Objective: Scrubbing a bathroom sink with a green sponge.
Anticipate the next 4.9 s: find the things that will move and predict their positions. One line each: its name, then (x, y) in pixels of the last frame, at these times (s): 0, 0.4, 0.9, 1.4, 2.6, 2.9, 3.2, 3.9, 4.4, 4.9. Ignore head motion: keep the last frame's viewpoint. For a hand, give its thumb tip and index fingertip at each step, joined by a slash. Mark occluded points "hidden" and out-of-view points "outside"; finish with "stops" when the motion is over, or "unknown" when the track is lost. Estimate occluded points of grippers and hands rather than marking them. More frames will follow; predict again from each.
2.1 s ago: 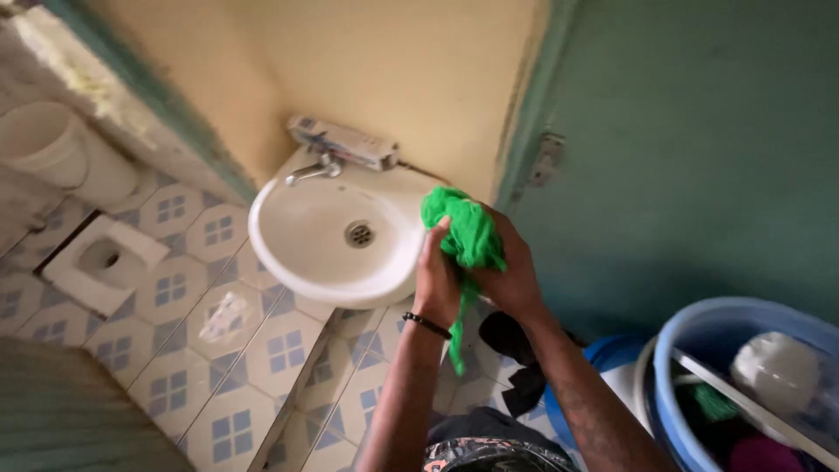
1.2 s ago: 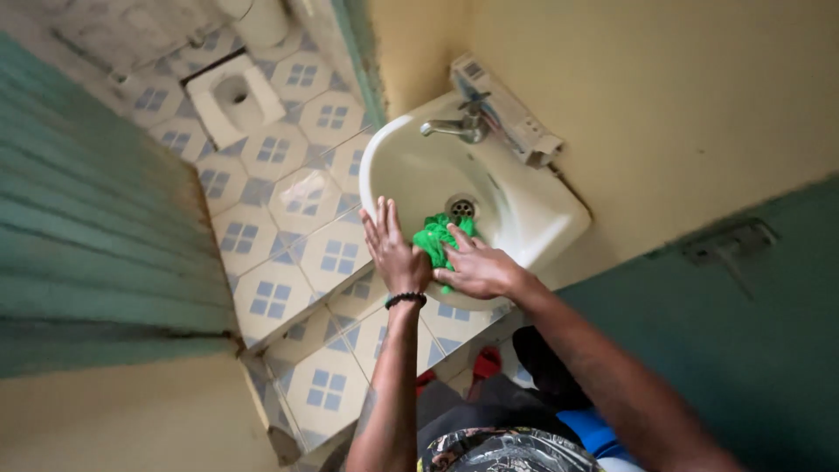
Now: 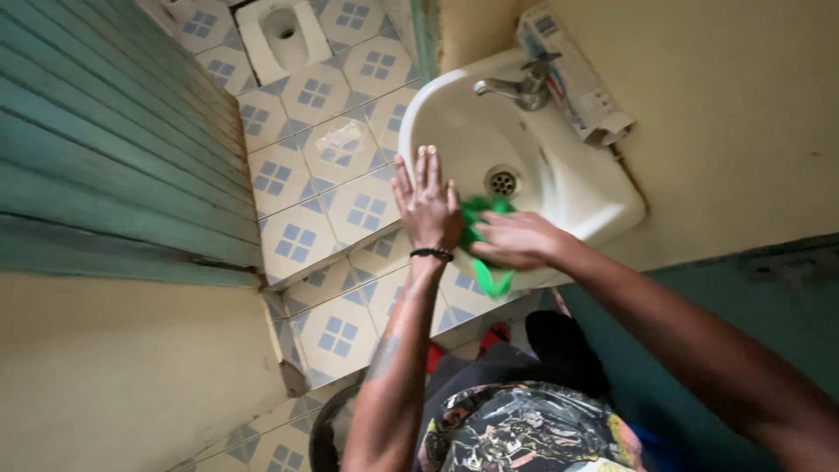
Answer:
green mesh sponge: (485, 229) (470, 140) (470, 161) (493, 218) (506, 214) (483, 146) (511, 203) (513, 194) (525, 217) (486, 158)
left hand: (450, 185)/(432, 149) (460, 182)/(431, 148) (474, 175)/(446, 150) (476, 171)/(451, 152) (489, 168)/(462, 155) (490, 170)/(463, 157) (494, 166)/(465, 154) (502, 165)/(472, 152) (501, 158)/(469, 146) (471, 172)/(461, 154)
right hand: (478, 250)/(476, 241) (450, 191)/(443, 153) (452, 212)/(450, 165) (488, 246)/(512, 247) (500, 237)/(523, 239) (469, 192)/(457, 158) (501, 228)/(500, 219) (525, 217)/(510, 211) (513, 225)/(533, 236) (473, 204)/(463, 169)

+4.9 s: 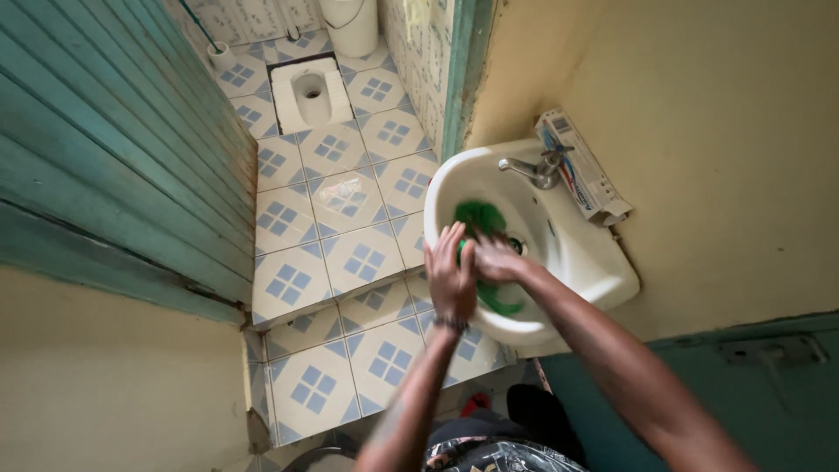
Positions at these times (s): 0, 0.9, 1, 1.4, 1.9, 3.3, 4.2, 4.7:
green mesh sponge: (481, 233) (483, 294) (463, 279) (453, 187) (464, 280) (475, 240) (477, 299) (497, 218)
left hand: (471, 244)/(463, 227) (464, 242)/(452, 209) (439, 248)/(451, 220) (392, 262)/(395, 231) (410, 257)/(424, 228) (492, 285)/(478, 250) (479, 297)/(475, 252) (480, 295)/(476, 257)
right hand: (465, 272)/(459, 239) (468, 312)/(462, 292) (458, 312)/(442, 277) (418, 219)/(422, 193) (441, 312)/(432, 279) (455, 270)/(462, 252) (472, 309)/(467, 295) (507, 262)/(492, 223)

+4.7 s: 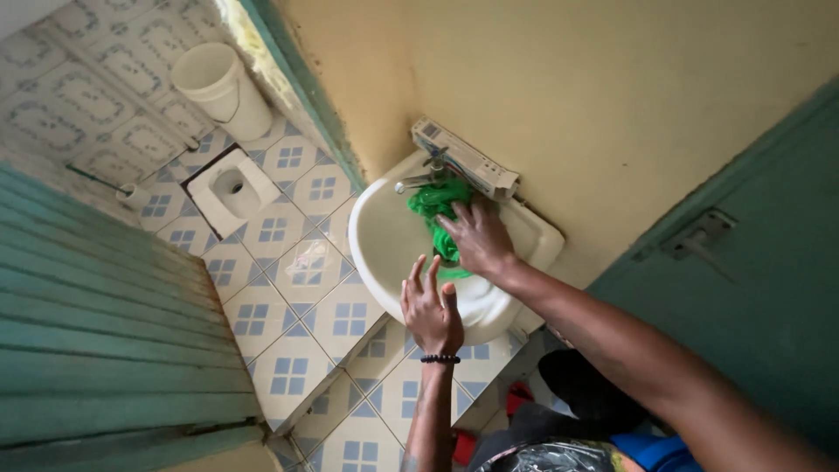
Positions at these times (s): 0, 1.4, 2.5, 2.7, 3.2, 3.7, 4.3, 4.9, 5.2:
green mesh sponge: (443, 215) (345, 199) (374, 288) (397, 296) (388, 252) (384, 233) (388, 219) (394, 234) (429, 254)
left hand: (452, 289)/(437, 258) (317, 327)/(316, 304) (370, 310)/(372, 306) (388, 299)/(381, 294) (411, 287)/(388, 274) (389, 254)/(383, 243) (393, 240)/(373, 226) (381, 256)/(379, 265) (403, 247)/(373, 226)
right hand: (471, 249)/(441, 221) (347, 251)/(332, 213) (397, 318)/(386, 310) (427, 348)/(416, 320) (393, 312)/(393, 296) (387, 299)/(393, 276) (399, 265)/(402, 257) (421, 289)/(394, 251) (462, 284)/(445, 270)

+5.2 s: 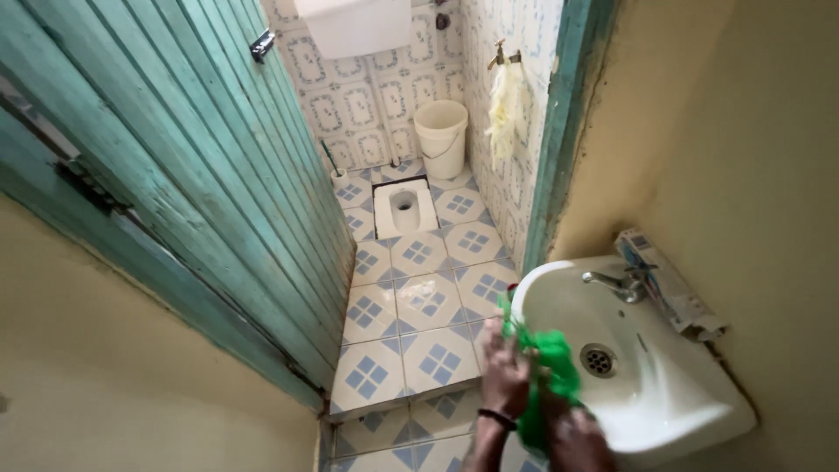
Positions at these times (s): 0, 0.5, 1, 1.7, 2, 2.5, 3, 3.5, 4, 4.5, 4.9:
green mesh sponge: (545, 370) (533, 350) (511, 325) (534, 383) (530, 358) (551, 368) (597, 392) (588, 395) (557, 363) (554, 390) (547, 432)
left hand: (528, 350)/(511, 316) (507, 346)/(509, 348) (500, 354)/(496, 345) (486, 373)/(488, 362) (511, 386)/(514, 373) (539, 360)/(530, 334) (577, 397)/(571, 380) (606, 416)/(592, 419) (561, 347)/(563, 330) (571, 398)/(562, 377) (553, 406)/(548, 382)
right hand: (560, 417)/(550, 393) (523, 402)/(522, 364) (511, 357)/(510, 325) (553, 434)/(545, 376) (532, 405)/(531, 352) outside/(571, 399) outside/(569, 431) outside/(587, 440) outside/(594, 450) (615, 471)/(590, 452) (563, 407)/(558, 358)

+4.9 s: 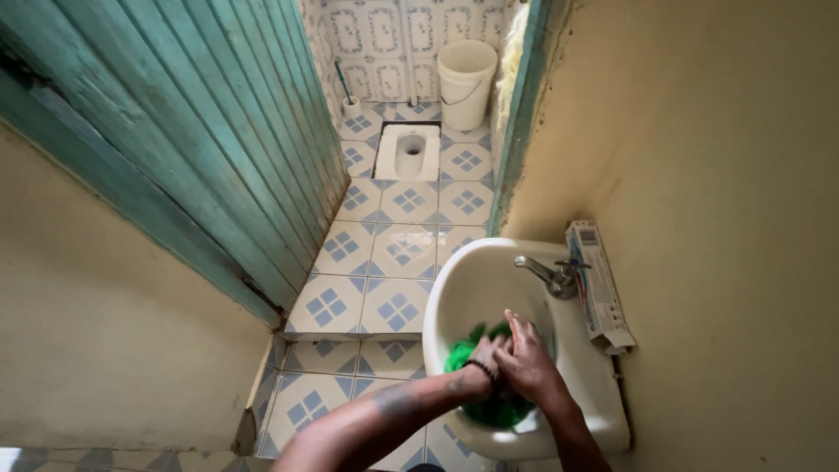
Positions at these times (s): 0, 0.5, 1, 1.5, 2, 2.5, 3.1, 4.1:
green mesh sponge: (482, 374) (486, 354) (454, 344) (491, 267) (513, 268) (451, 340) (470, 334) (484, 327)
left hand: (494, 353)/(497, 332) (515, 352)/(512, 346) (459, 349)/(473, 335) (514, 257)/(520, 249) (545, 245)/(530, 243) (456, 326)/(446, 280) (513, 371)/(514, 341) (531, 359)/(531, 338)
right hand: (497, 352)/(508, 310) (497, 344)/(493, 321) (503, 340)/(491, 324) (495, 339)/(486, 323) (500, 343)/(491, 325) (496, 347)/(487, 329) (508, 339)/(493, 324) (520, 336)/(506, 320)

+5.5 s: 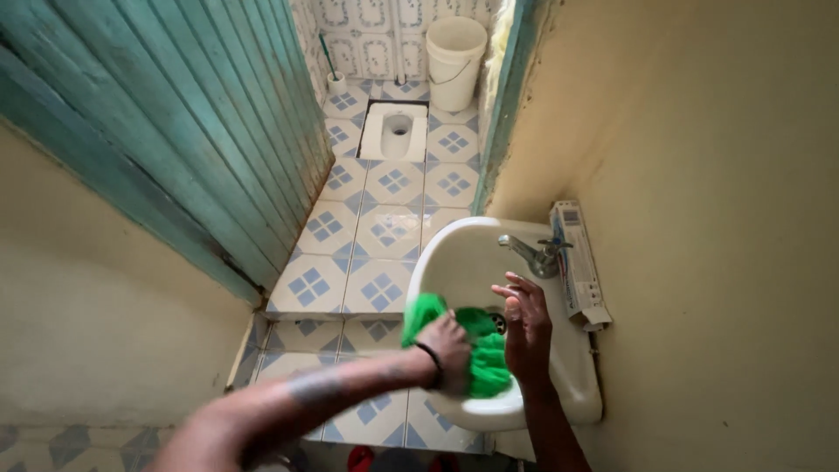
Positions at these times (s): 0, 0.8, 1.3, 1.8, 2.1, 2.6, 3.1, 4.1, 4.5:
green mesh sponge: (465, 346) (505, 315) (429, 342) (487, 245) (506, 317) (460, 323) (453, 274) (483, 255) (463, 315)
left hand: (466, 368)/(465, 355) (421, 267)/(428, 256) (355, 294)/(363, 290) (372, 314)/(380, 310) (368, 318)/(378, 314) (368, 323)/(377, 317) (383, 312)/(391, 307) (392, 331)/(399, 327) (392, 336)/(401, 334)
right hand: (514, 300)/(494, 290) (513, 315)/(494, 295) (423, 342)/(412, 304) (493, 246)/(506, 243) (507, 306)/(501, 298) (447, 343)/(435, 310) (438, 287)/(445, 245) (478, 263)/(492, 235) (447, 294)/(452, 276)

